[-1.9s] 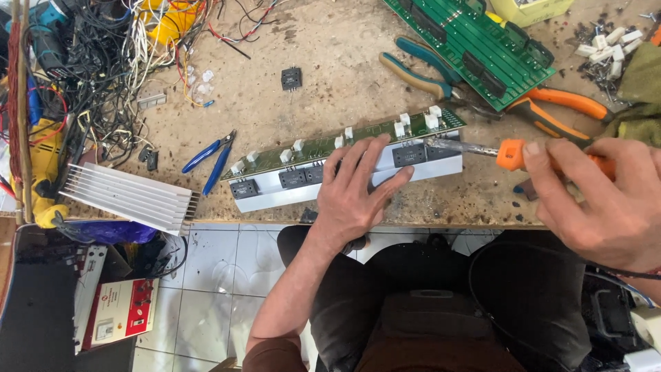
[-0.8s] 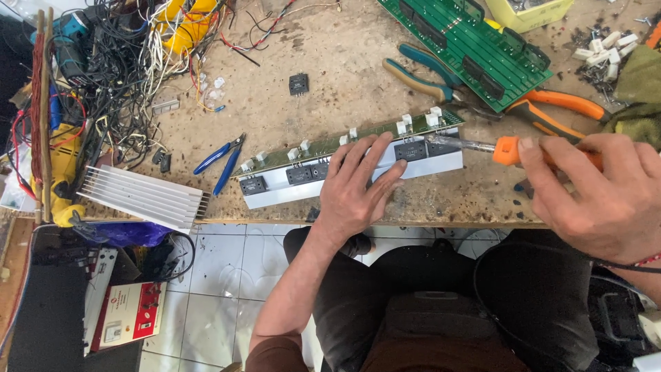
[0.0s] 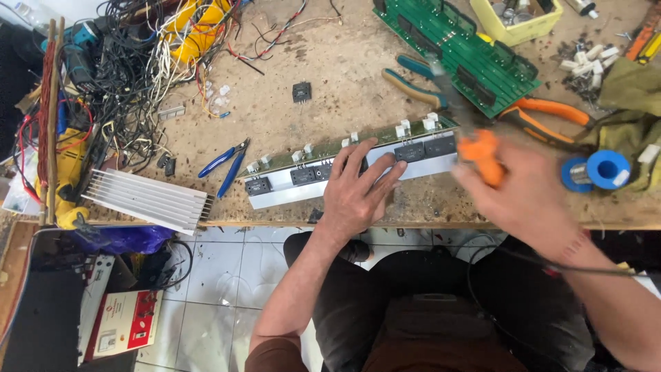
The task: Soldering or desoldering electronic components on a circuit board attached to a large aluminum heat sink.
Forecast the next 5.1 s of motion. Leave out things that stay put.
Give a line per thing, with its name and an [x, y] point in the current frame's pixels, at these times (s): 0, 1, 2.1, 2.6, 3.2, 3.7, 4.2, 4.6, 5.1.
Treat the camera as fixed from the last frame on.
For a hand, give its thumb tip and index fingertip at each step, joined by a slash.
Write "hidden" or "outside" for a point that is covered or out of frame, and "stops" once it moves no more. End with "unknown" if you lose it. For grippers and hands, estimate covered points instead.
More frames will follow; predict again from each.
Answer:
orange-handled soldering iron: [478, 148] [496, 160] stops
right hand: [456, 168]/[465, 155] [485, 186]/[513, 137] [525, 170]/[505, 153] [527, 170]/[504, 149] [524, 167]/[509, 152] [530, 170]/[505, 149] [531, 164]/[506, 147] stops

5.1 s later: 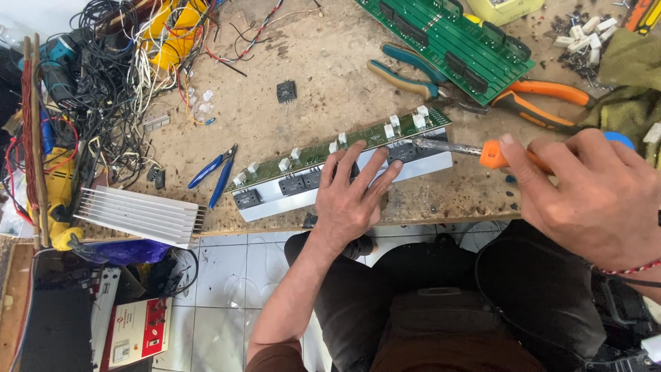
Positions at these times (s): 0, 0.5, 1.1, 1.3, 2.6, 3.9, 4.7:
orange-handled soldering iron: [494, 155] [504, 151] [461, 146] [462, 145] [460, 97] [458, 96] [453, 91]
left hand: [377, 175]/[399, 161] [384, 178]/[390, 160] [380, 173]/[393, 159] [377, 175]/[394, 159] [383, 170]/[391, 158] [377, 157]/[388, 150] [391, 147]/[371, 102]
right hand: [527, 150]/[501, 136] [521, 172]/[514, 142] [428, 171]/[418, 152] [429, 171]/[417, 154] [419, 137]/[451, 98] [412, 141]/[436, 110] [410, 142]/[438, 109]

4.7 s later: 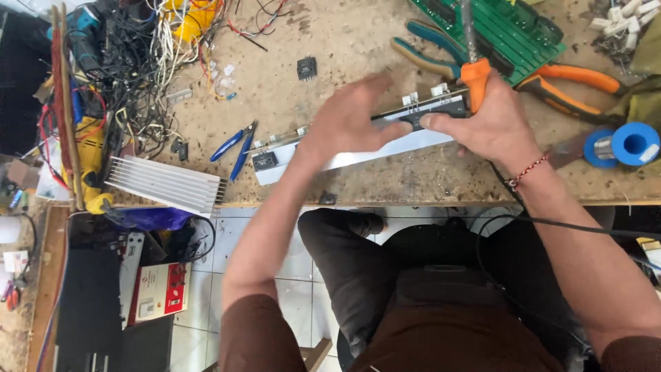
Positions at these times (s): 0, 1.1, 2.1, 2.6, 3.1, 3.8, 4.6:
orange-handled soldering iron: [475, 73] [478, 84] [476, 83] [480, 86] [527, 98] [525, 139] [512, 131]
left hand: [408, 129]/[391, 82] [413, 130]/[411, 122] [409, 138]/[397, 88] [410, 148]/[416, 136] [390, 155]/[414, 137] stops
right hand: [427, 124]/[458, 92] [432, 127]/[468, 87] [430, 132]/[464, 93] [428, 129]/[465, 103] [487, 124]/[531, 89] [545, 151]/[539, 125] [546, 141]/[527, 121]

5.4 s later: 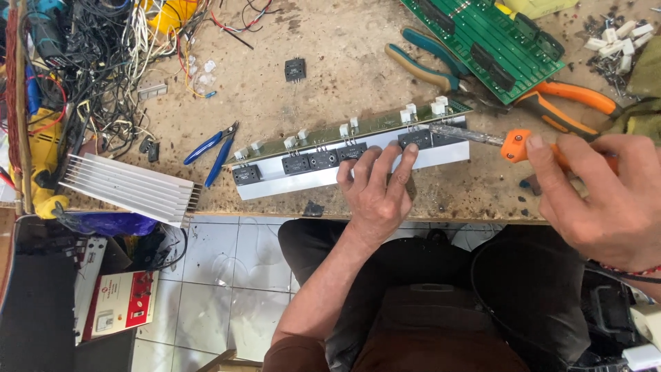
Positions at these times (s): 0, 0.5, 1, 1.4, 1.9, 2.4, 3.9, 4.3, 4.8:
orange-handled soldering iron: [516, 146] [546, 142] [574, 133] [492, 105] [494, 112] [507, 123] [523, 117] [592, 118] [595, 122]
long green circuit board on aluminum heat sink: [349, 153] [350, 152] [351, 152] [353, 151] [350, 153] [350, 155] [359, 152] [404, 152] [407, 153]
left hand: [392, 162]/[412, 146] [393, 160]/[411, 145] [391, 161]/[413, 147] [394, 162]/[416, 146] [395, 165]/[415, 148] [392, 169]/[412, 151] [237, 180]/[239, 146] [277, 186]/[267, 150] [410, 180]/[407, 156]
right hand: [550, 170]/[536, 142] [563, 160]/[571, 135] [579, 150]/[598, 131] [454, 139]/[485, 136] [451, 139]/[463, 132] [462, 142]/[467, 129] [473, 119]/[475, 122] [529, 120]/[531, 116] [529, 121]/[530, 118]

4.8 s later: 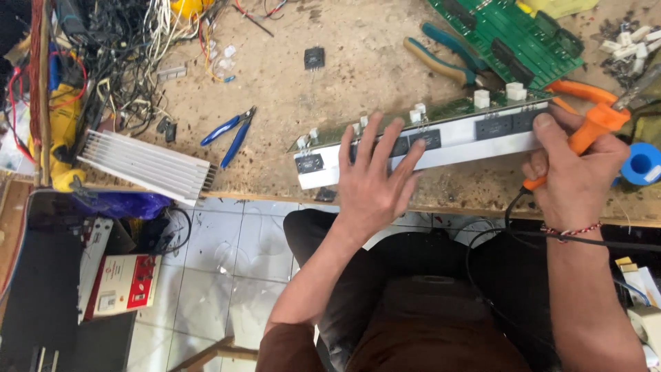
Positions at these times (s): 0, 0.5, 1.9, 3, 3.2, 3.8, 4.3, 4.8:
orange-handled soldering iron: [606, 117] [575, 127] [524, 140] [526, 142] [527, 149] [528, 151] [555, 140] [477, 127]
left hand: [423, 167]/[423, 141] [401, 148]/[421, 137] [389, 153]/[421, 142] [397, 155]/[428, 142] [395, 157]/[428, 146] [392, 156]/[428, 145] stops
right hand: [542, 115]/[543, 112] [546, 150]/[555, 147] [554, 168]/[547, 133] [554, 166]/[547, 139] [547, 171]/[547, 150] [548, 166]/[552, 156] [579, 137]/[583, 133] [461, 131]/[496, 134]

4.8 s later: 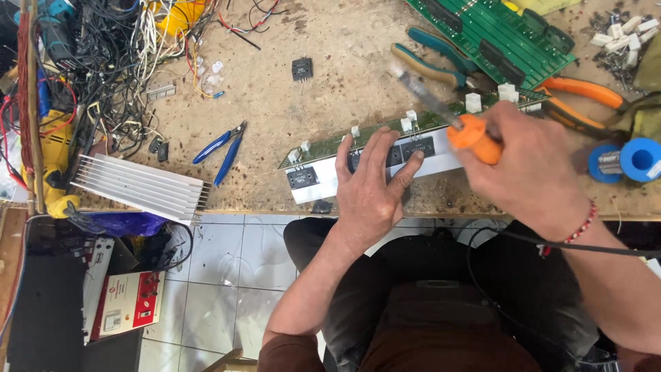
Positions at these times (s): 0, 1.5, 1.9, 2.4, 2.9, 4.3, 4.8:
orange-handled soldering iron: [468, 133] [454, 131] [454, 129] [478, 154] [485, 153] [482, 149] [481, 148]
left hand: [381, 170]/[417, 151] [379, 181]/[374, 158] [362, 170]/[385, 160] [365, 170]/[376, 157] [356, 170]/[376, 155] [354, 177]/[381, 155] [348, 178]/[371, 155]
right hand: [452, 138]/[488, 139] [436, 142]/[464, 161] [435, 141]/[450, 148] [495, 158]/[490, 128] [506, 157]/[495, 136] [523, 164]/[496, 140] [529, 160]/[495, 137]

